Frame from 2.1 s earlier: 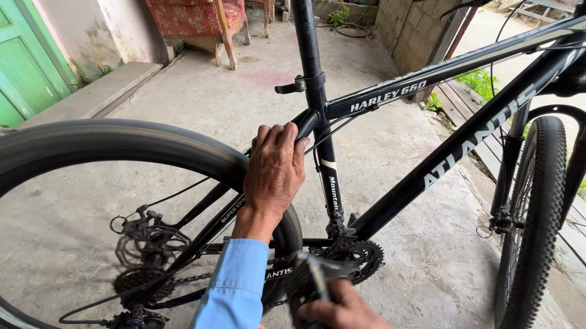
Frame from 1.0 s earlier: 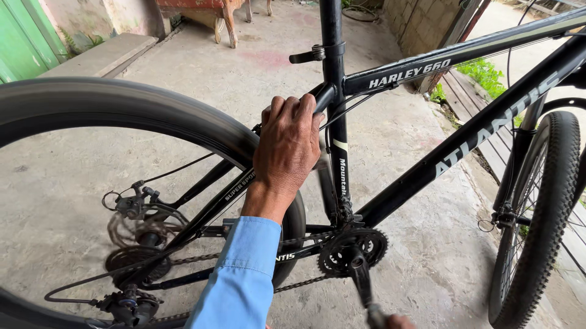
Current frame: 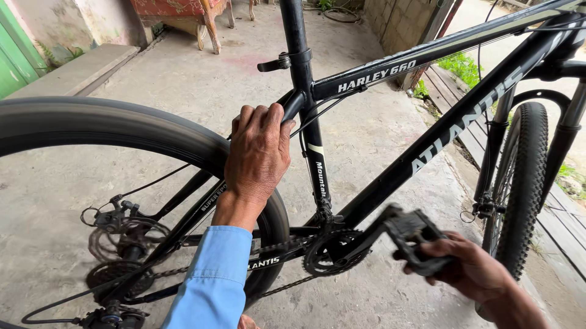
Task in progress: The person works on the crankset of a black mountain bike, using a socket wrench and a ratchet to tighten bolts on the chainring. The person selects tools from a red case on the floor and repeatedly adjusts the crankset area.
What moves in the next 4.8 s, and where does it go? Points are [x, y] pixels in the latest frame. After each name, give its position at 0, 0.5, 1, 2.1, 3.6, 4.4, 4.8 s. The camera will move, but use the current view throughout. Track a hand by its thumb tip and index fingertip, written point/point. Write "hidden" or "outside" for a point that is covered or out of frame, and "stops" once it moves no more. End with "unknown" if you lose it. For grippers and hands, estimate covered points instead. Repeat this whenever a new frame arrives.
black pedal on crank arm: [418, 241] [381, 313] [273, 312] [385, 314] [429, 284] [312, 318] [285, 310]
right hand: [428, 248]/[411, 246] [383, 320]/[392, 300] outside/[282, 302] [388, 326]/[391, 299] [428, 285]/[423, 270] [293, 310]/[299, 286] [285, 313]/[289, 296]

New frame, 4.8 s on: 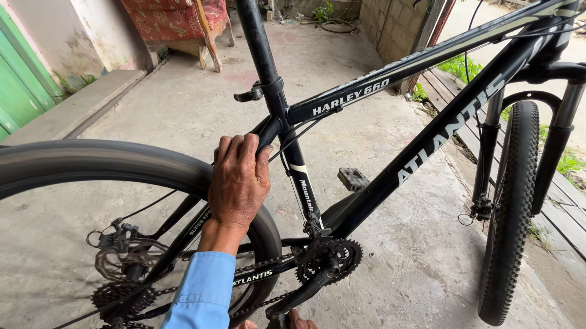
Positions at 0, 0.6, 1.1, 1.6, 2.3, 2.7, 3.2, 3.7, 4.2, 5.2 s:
black mountain bike: [298, 169] [294, 168] [230, 250] stops
black pedal on crank arm: [280, 322] [275, 324] outside stops
left hand: [272, 148]/[261, 148] [268, 152]/[258, 146] [209, 252]/[201, 226] [68, 315]/[54, 278] unknown
right hand: [281, 325]/[286, 307] [280, 314]/[288, 303] [244, 309]/[250, 302] outside unknown

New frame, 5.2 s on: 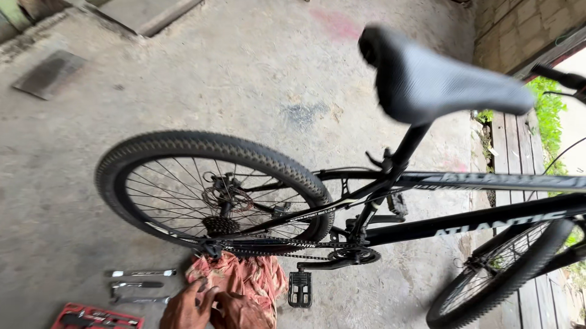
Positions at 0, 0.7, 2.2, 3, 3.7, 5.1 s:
chrome ratchet with black handle: [137, 284] [137, 284] [169, 282] [199, 308] outside outside
small metal bit socket: hidden hidden hidden [217, 272] [186, 301] outside
left hand: [214, 292]/[203, 282] [208, 291]/[209, 277] [167, 271]/[164, 269] [217, 276]/[216, 267] [187, 303]/[187, 298] outside/[138, 327]
right hand: [212, 313]/[212, 302] [213, 293]/[216, 276] [214, 287]/[214, 276] [227, 267]/[224, 273] [227, 282]/[225, 286] [224, 287]/[226, 293]

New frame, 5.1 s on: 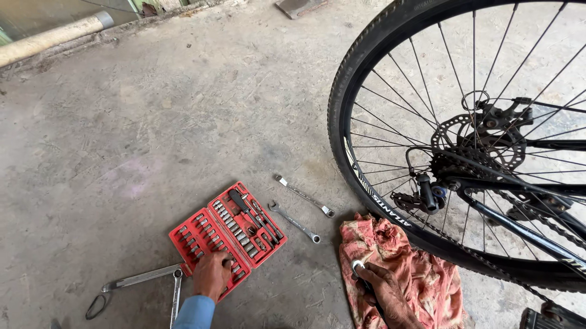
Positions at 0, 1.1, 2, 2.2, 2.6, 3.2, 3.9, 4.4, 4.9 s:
chrome ratchet with black handle: [364, 278] [366, 282] [343, 281] [339, 283] [333, 279] stops
left hand: [229, 261]/[229, 258] [224, 229]/[232, 214] [229, 234]/[241, 219] [228, 238]/[240, 222] [228, 236]/[241, 223] [229, 237]/[234, 229] [234, 221]/[235, 220] [237, 219]/[238, 221] [234, 223]/[238, 220]
right hand: [359, 266]/[356, 277] [361, 272]/[359, 281] [337, 270]/[334, 279] [333, 271]/[330, 282] [326, 268]/[324, 280] stops

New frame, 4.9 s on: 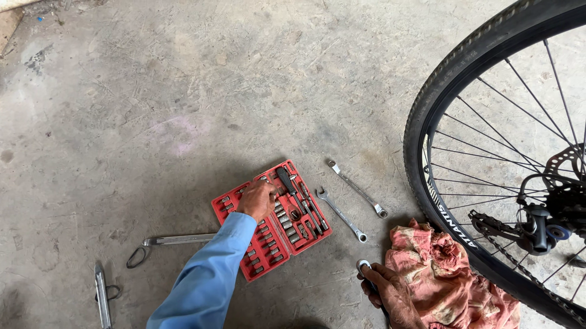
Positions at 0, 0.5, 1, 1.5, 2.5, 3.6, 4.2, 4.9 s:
chrome ratchet with black handle: [370, 281] [374, 275] [442, 287] outside outside outside outside [425, 282]
small chrome socket: [274, 196] [280, 187] [438, 243] outside outside outside [502, 240] [275, 194]
left hand: [270, 195]/[273, 192] [278, 194]/[280, 187] [433, 241]/[437, 236] outside outside outside [502, 241]/[492, 237] [291, 196]/[283, 199]
right hand: [365, 266]/[359, 279] [368, 265]/[363, 277] [442, 275]/[428, 281] outside outside outside [556, 325]/[531, 327] [424, 271]/[414, 273]

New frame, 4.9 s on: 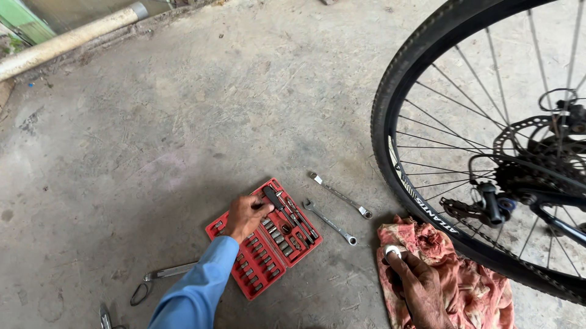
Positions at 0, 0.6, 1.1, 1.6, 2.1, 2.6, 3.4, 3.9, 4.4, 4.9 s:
chrome ratchet with black handle: [396, 265] [387, 270] [386, 271] [385, 271] [388, 273] [403, 275] outside outside outside outside
small chrome socket: [257, 207] [261, 214] [263, 215] [269, 221] [269, 221] hidden hidden hidden hidden hidden
small chrome socket: hidden hidden hidden [263, 212] [266, 210] [336, 209] outside outside outside outside
left hand: [273, 206]/[266, 210] [268, 215]/[260, 210] [261, 216]/[264, 210] [259, 225]/[266, 214] [265, 213]/[265, 209] [338, 213]/[337, 204] outside outside outside outside
right hand: [392, 255]/[386, 259] [383, 258]/[379, 270] [383, 260]/[377, 269] [382, 260]/[375, 265] [384, 261]/[377, 267] [400, 267]/[396, 272] outside outside outside outside

